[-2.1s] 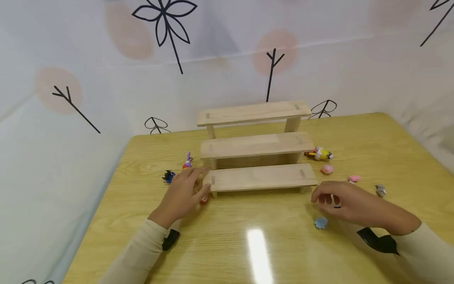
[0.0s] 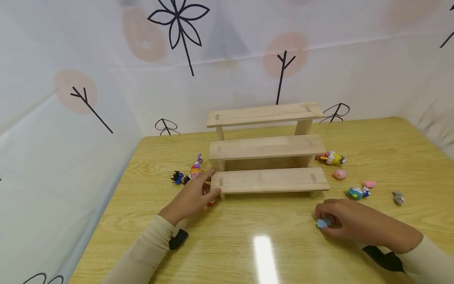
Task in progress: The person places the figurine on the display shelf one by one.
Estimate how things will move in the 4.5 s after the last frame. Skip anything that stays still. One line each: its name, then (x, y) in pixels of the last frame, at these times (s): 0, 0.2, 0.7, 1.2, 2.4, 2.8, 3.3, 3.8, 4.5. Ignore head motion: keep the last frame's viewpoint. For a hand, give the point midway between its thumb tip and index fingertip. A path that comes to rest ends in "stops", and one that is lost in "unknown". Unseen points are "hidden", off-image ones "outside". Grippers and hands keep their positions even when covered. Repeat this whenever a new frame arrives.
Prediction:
small light blue figurine: (323, 223) (320, 221) (317, 215) (303, 199) (261, 155) (243, 144) (229, 143) (224, 146) (223, 148)
right hand: (326, 227) (324, 225) (319, 220) (307, 202) (265, 155) (248, 144) (234, 143) (229, 145) (228, 146)

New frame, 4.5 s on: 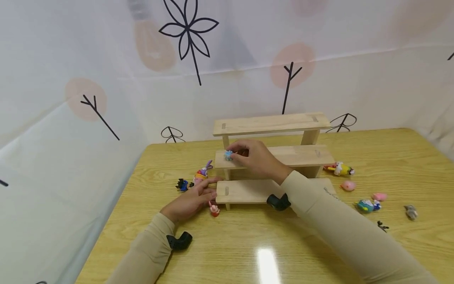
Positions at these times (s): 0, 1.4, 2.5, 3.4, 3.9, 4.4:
right hand: (234, 154) (277, 162) (338, 144) (345, 158) (341, 163) (341, 167)

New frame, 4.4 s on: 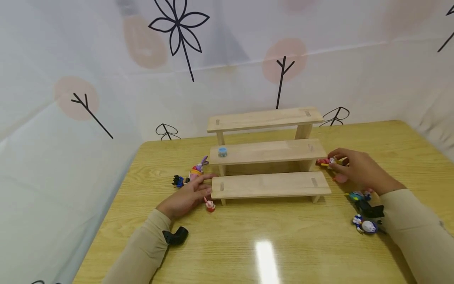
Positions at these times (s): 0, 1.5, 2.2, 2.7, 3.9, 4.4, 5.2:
pink bear figurine in yellow and white outfit: (331, 163) (343, 142) (341, 135) (330, 139) (272, 139) (254, 140) (241, 140)
right hand: (335, 161) (349, 139) (344, 134) (335, 139) (275, 136) (257, 138) (243, 138)

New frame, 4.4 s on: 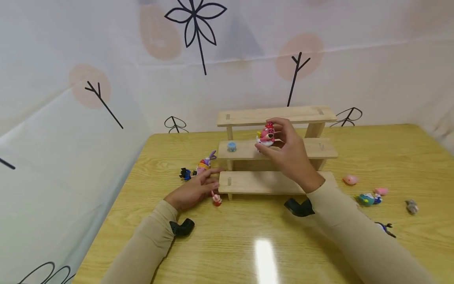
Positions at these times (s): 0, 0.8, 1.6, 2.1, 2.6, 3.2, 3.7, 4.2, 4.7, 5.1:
pink bear figurine in yellow and white outfit: (267, 136) (252, 136) (250, 137) stops
right hand: (269, 134) (254, 134) (254, 136) (253, 136) (264, 135) (302, 158) (329, 159) (354, 149) (362, 155) (359, 170)

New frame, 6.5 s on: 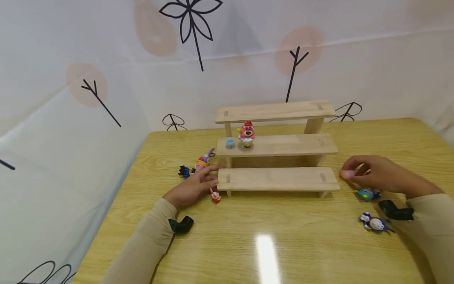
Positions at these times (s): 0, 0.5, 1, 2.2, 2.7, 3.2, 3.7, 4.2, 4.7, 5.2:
round pink figurine with orange detail: (348, 174) (344, 173) (347, 169) (355, 150) (344, 149) (329, 145) (312, 144) (296, 143) (279, 142) (270, 140)
right hand: (352, 175) (347, 174) (350, 170) (357, 152) (348, 150) (334, 147) (318, 145) (300, 143) (284, 142) (275, 139)

